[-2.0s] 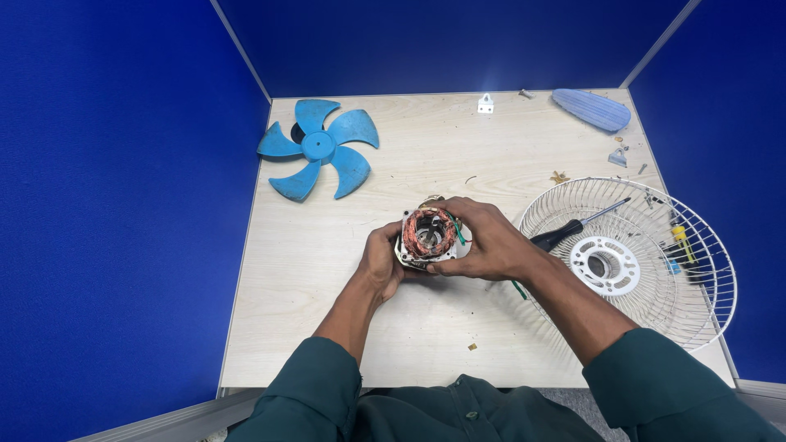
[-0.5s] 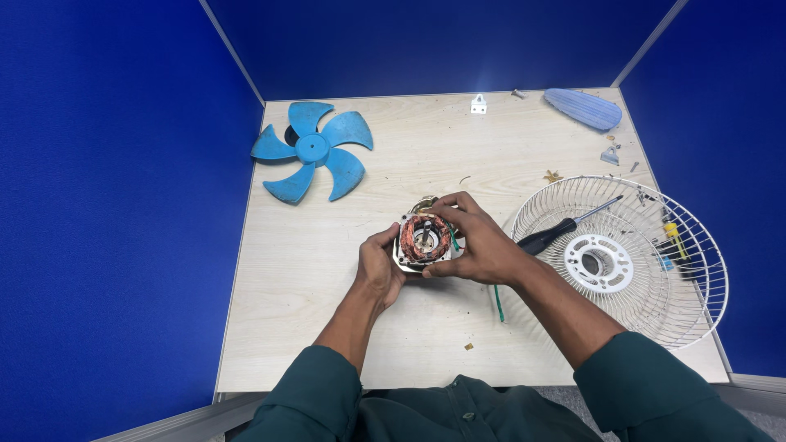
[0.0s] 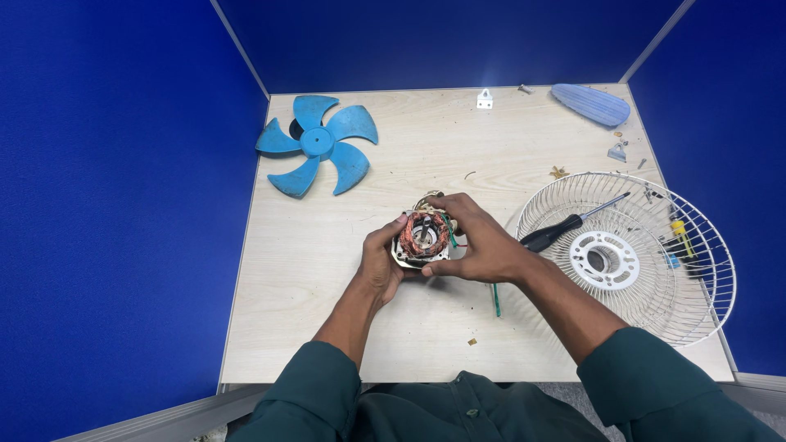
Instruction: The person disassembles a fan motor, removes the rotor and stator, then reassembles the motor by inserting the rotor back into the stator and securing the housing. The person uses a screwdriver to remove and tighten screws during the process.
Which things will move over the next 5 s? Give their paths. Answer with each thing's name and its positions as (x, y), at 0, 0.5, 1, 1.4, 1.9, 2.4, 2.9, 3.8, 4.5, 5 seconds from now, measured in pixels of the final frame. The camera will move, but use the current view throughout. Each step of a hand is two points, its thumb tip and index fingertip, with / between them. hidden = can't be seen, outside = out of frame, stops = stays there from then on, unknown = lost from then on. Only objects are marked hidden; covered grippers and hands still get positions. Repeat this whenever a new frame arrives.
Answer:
fan motor body with copper stator and wires: (424, 239) (400, 238) (397, 241) (397, 241) (397, 241) (400, 240) (401, 240) (404, 237) (400, 255) (401, 258)
brass motor end cover: (431, 201) (431, 201) (431, 219) (431, 218) (439, 214) (465, 182) (466, 167) (431, 175) (409, 224) (409, 222)
left hand: (401, 214)/(426, 219) (383, 214)/(406, 218) (379, 218)/(402, 220) (381, 217)/(402, 221) (380, 217)/(402, 220) (383, 217)/(404, 220) (386, 215)/(408, 219) (385, 212)/(408, 215) (373, 219)/(400, 216) (377, 229)/(405, 227)
right hand: (426, 273)/(432, 202) (457, 229)/(461, 177) (450, 250)/(432, 185) (439, 249)/(438, 189) (445, 243)/(451, 188) (481, 179)/(489, 149) (503, 132)/(470, 129) (432, 217)/(447, 153) (416, 272)/(422, 196) (411, 270)/(424, 196)

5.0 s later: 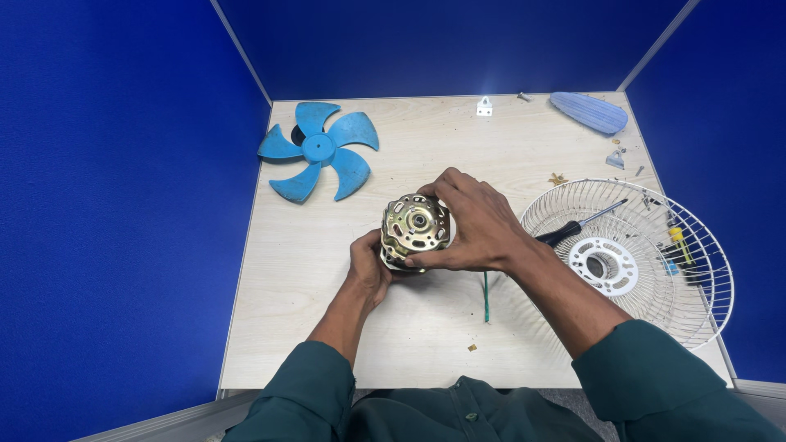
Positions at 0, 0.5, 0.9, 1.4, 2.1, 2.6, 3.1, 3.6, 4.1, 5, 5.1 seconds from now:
fan motor body with copper stator and wires: (403, 262) (403, 261) (401, 264) (401, 264) (413, 253) (415, 254) (420, 256) (421, 257) (423, 251) stops
brass motor end cover: (416, 226) (418, 228) (417, 233) (415, 236) (416, 244) (419, 244) (422, 248) (423, 247) (425, 240) stops
left hand: (380, 233)/(408, 231) (382, 234)/(410, 233) (384, 235)/(411, 234) (376, 216)/(410, 228) (400, 223)/(421, 233) (409, 226)/(423, 237) (415, 233)/(425, 240) (416, 232)/(427, 237) (420, 232)/(428, 235) stops
right hand: (414, 274)/(428, 200) (412, 272)/(426, 202) (423, 282)/(419, 206) (420, 282)/(418, 210) (414, 285)/(427, 220) (413, 284)/(425, 223) (416, 288)/(428, 226) (422, 290)/(427, 225) (506, 227)/(522, 185) (690, 300)/(714, 295) (691, 304)/(698, 295)

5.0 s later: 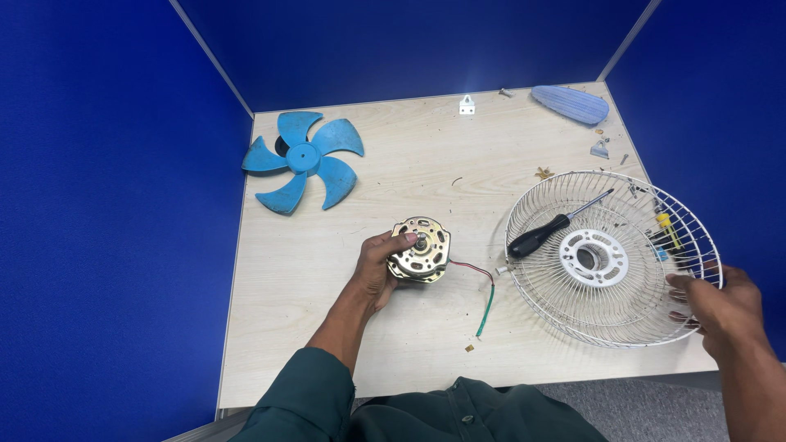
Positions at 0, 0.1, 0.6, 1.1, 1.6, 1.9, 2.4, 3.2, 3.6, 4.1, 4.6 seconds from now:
fan motor body with copper stator and wires: (419, 255) (419, 255) (419, 253) (412, 250) (410, 249) (412, 250) (419, 248) (463, 236) (467, 232) (461, 236) (457, 238)
brass motor end cover: (420, 246) (420, 246) (420, 243) (413, 241) (411, 240) (413, 239) (421, 237) (465, 244) (469, 253) (461, 253) (458, 256)
white wire fan guard: (602, 258) (603, 258) (584, 246) (537, 183) (483, 147) (472, 139) (463, 134) stops
black-handled screwdriver: (560, 222) (562, 221) (545, 212) (504, 151) (461, 120) (455, 112) (451, 107) stops
left hand: (413, 237)/(422, 240) (414, 237)/(421, 240) (414, 233)/(424, 238) (407, 231)/(416, 237) (404, 230)/(414, 234) (406, 230)/(416, 234) (414, 228)/(422, 234) (465, 235)/(455, 214) (466, 260)/(458, 208) (449, 277)/(442, 221) (443, 274)/(440, 221)
right hand: (678, 283)/(701, 276) (680, 287)/(686, 278) (672, 271)/(673, 257) (619, 210)/(615, 189) (549, 165)/(550, 161) (529, 161)/(535, 159) (510, 146)/(510, 160) (477, 227)/(462, 217) (475, 261)/(468, 213) (465, 271)/(456, 216) (462, 277)/(451, 218)

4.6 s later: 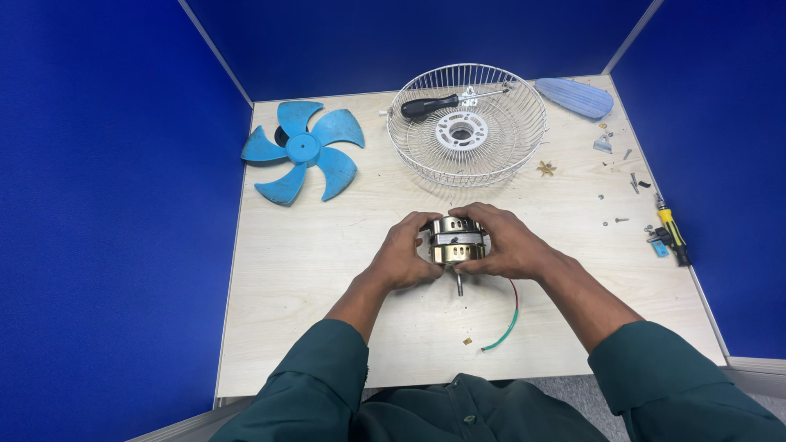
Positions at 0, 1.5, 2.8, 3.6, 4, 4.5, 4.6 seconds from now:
fan motor body with copper stator and wires: (457, 236) (457, 239) (422, 231) stops
brass motor end cover: (457, 254) (475, 242) (442, 237) stops
long metal screw: (634, 179) (634, 179) (634, 179) (634, 179) (634, 179) (657, 182) (656, 183)
left hand: (441, 272)/(439, 218) (481, 269)/(441, 245) (627, 189)/(614, 182) (673, 185)/(671, 168) (669, 185)/(696, 159) (672, 183)/(694, 176) (674, 180)/(685, 178)
right hand: (460, 276)/(451, 215) (492, 255)/(449, 209) (694, 200)/(707, 191) (693, 198)/(697, 187) (688, 196)/(687, 194) (696, 203)/(693, 194) (700, 203)/(695, 193)

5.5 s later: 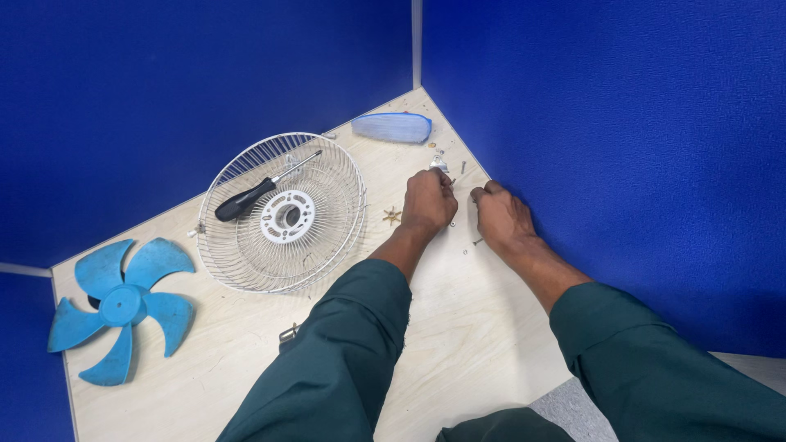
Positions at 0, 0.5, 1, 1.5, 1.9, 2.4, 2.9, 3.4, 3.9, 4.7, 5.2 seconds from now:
long metal screw: (451, 183) (395, 211) (365, 246) (345, 277) (344, 279) (333, 282) (299, 297) (297, 315) (300, 339) (311, 350) (310, 350)
long metal screw: hidden hidden (368, 268) (354, 301) (356, 304) (346, 318) (334, 335) (320, 355) stops
left hand: (443, 189)/(446, 185) (395, 221)/(391, 215) (346, 273)/(347, 266) (307, 311)/(305, 307) (302, 316)/(301, 309) (282, 325)/(284, 318) (242, 347)/(239, 337) (169, 418)/(148, 405) (221, 431)/(193, 397) (236, 418)/(225, 408) (240, 422)/(242, 408)
right hand: (489, 208)/(473, 194) (444, 223)/(443, 214) (380, 265)/(382, 256) (370, 304)/(375, 296) (368, 304)/(375, 296) (289, 321)/(294, 302) (256, 351)/(255, 340) (248, 372)/(244, 362) (255, 393)/(256, 381) (268, 407)/(267, 398) (272, 402)/(271, 392)

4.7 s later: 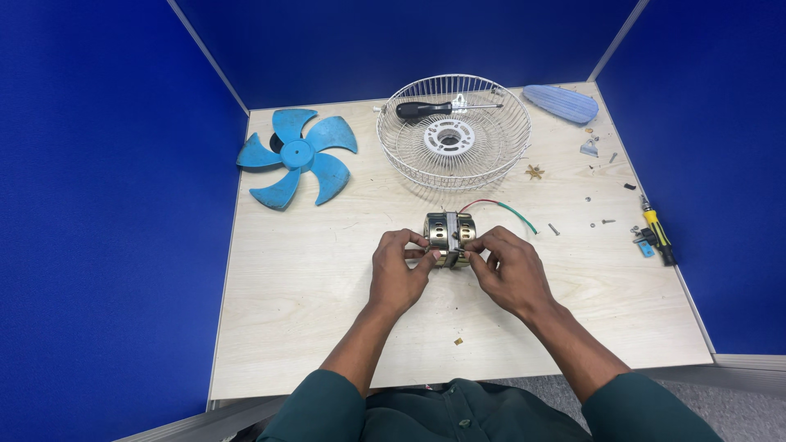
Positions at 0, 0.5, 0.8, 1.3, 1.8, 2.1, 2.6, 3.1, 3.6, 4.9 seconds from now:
left hand: (437, 255)/(425, 245) (436, 261)/(439, 251) (444, 261)/(437, 254) (443, 259)/(438, 256) (442, 259)/(438, 254) (444, 258)/(439, 256) (445, 259)/(439, 257) (447, 260)/(437, 260) (446, 262)/(434, 257) (453, 259)/(424, 233)

